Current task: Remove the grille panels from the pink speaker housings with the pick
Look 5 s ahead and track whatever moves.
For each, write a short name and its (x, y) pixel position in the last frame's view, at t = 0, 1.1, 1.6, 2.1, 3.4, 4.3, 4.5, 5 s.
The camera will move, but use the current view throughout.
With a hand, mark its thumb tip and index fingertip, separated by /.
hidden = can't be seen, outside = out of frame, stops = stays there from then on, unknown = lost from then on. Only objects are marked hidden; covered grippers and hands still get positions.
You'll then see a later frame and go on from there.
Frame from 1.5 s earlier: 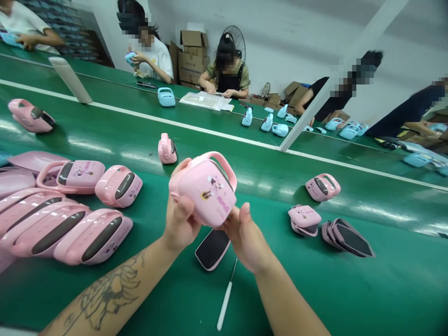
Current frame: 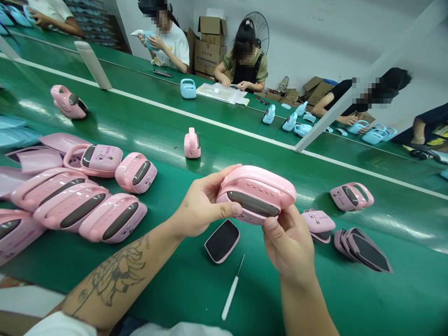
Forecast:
pink speaker housing with handle: (255, 195) (247, 195) (261, 198) (251, 191) (273, 194) (279, 290) (277, 293) (278, 302)
left hand: (245, 209)/(248, 172) (214, 165)/(241, 176) (210, 168)/(245, 180) (216, 152)/(239, 171) (287, 231)/(265, 173) (285, 330)/(288, 267) (282, 335)/(289, 276) outside/(291, 293)

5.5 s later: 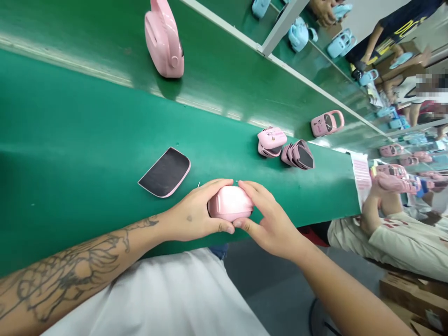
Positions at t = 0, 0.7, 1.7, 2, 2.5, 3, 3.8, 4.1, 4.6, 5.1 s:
pink speaker housing with handle: (230, 203) (239, 201) hidden hidden (264, 65) (289, 59) stops
pink speaker housing with handle: (165, 41) (165, 41) (165, 41) (165, 41) (198, 62) (198, 59) (106, 140) (81, 116) outside (146, 82)
pink grille panel with black lining: (165, 173) (165, 173) (165, 173) (165, 173) (165, 173) (165, 173) (170, 180) (173, 167) (135, 132) (174, 87)
left hand: (236, 230)/(235, 186) (241, 224)/(237, 183) (199, 151)/(221, 165) (189, 143)/(224, 161) (203, 86)/(174, 34) (215, 74)/(198, 45) (106, 137)/(95, 117) (58, 105)/(68, 84) outside (148, 55)/(157, 46)
right hand: (231, 220)/(233, 184) (232, 213)/(231, 181) (236, 217)/(244, 198) (212, 226)/(225, 230) (250, 69)/(255, 71) (196, 130)/(196, 127) (196, 161)/(194, 164) (197, 151)/(200, 156) (192, 97)/(125, 103) (175, 70)/(171, 68)

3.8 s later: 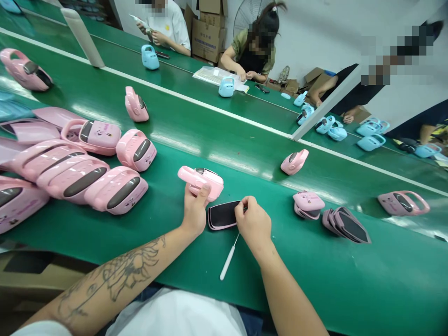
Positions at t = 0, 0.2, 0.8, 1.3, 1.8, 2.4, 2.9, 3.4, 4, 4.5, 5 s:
pink speaker housing with handle: (202, 183) (200, 171) (203, 136) (230, 158) (240, 158) (233, 164) (234, 166) (236, 168) (235, 169) stops
pink grille panel with black lining: (224, 214) (231, 204) (229, 180) (245, 163) (247, 163) (248, 163) (247, 166) (250, 168) (249, 169) (251, 173) (249, 174)
left hand: (209, 182)/(201, 172) (206, 169)/(200, 160) (212, 135)/(200, 125) (241, 155)/(238, 146) (246, 181)/(231, 137) (243, 166)/(239, 146) (247, 168)/(237, 146) (250, 170)/(240, 148) stops
right hand: (243, 205)/(240, 207) (246, 197)/(247, 201) (252, 167)/(220, 168) (246, 157)/(240, 152) (260, 153)/(240, 153) (229, 191)/(257, 143) (223, 194)/(256, 142) (230, 194)/(257, 144) (227, 200)/(258, 144) (228, 202)/(259, 146) (225, 201)/(257, 145)

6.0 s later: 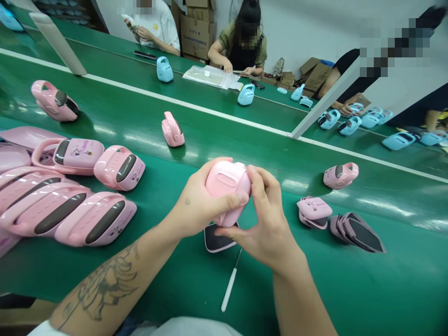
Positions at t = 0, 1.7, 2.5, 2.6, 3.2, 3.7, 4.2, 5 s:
pink speaker housing with handle: (227, 191) (212, 169) (252, 183) (255, 183) (254, 184) (264, 192) (253, 179) (244, 184)
pink grille panel with black lining: (238, 202) (222, 176) (248, 204) (250, 205) (248, 209) (257, 219) (248, 203) (242, 204)
left hand: (250, 195)/(230, 162) (215, 183)/(202, 139) (237, 193)/(233, 152) (240, 194)/(235, 151) (239, 196)/(242, 154) (240, 207)/(245, 152) (234, 188)/(240, 153) (237, 191)/(231, 147)

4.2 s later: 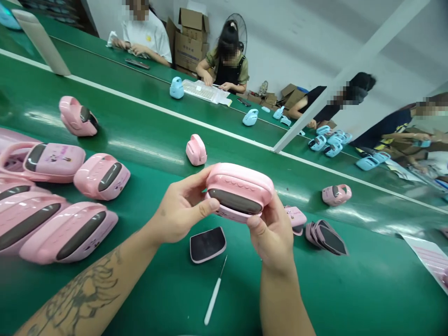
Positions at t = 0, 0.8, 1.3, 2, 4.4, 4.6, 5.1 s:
pink speaker housing with handle: (239, 192) (231, 197) (228, 199) (238, 199) (227, 200) (227, 195) (242, 188)
pink grille panel with black lining: (234, 214) (229, 215) (224, 218) (231, 221) (216, 211) (225, 206) (258, 198)
left hand: (222, 200)/(229, 169) (225, 203)/(221, 163) (219, 207)/(217, 167) (223, 212)/(225, 165) (216, 173)/(229, 184) (205, 171)/(226, 176) (248, 217)/(240, 157)
right hand: (249, 213)/(255, 177) (253, 203)/(236, 183) (245, 206)/(232, 185) (245, 218)/(249, 187) (275, 207)/(238, 181) (233, 197)/(245, 173) (265, 180)/(239, 175)

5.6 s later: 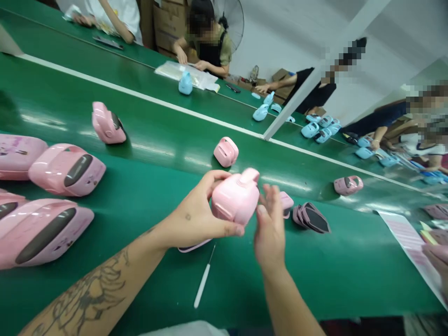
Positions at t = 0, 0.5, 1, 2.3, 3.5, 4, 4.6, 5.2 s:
pink speaker housing with handle: (235, 198) (251, 269) (250, 269) (258, 258) (258, 260) (282, 244) (306, 236) (310, 246)
pink speaker housing with handle: (225, 151) (225, 151) (225, 151) (225, 151) (225, 151) (225, 151) (257, 158) (131, 175)
pink grille panel with black lining: hidden hidden hidden hidden hidden (270, 245) (293, 236) (296, 247)
left hand: (249, 231)/(238, 179) (250, 293)/(268, 257) (253, 298)/(261, 254) (264, 286)/(258, 231) (266, 267)/(259, 228) (256, 214)/(243, 194) (260, 158)/(254, 152) (145, 188)/(122, 157)
right hand: (262, 203)/(265, 182) (251, 296)/(251, 238) (247, 292)/(248, 240) (248, 250)/(249, 244) (270, 247)/(258, 233) (289, 234)/(280, 222) (301, 233)/(304, 221) (209, 216)/(206, 217)

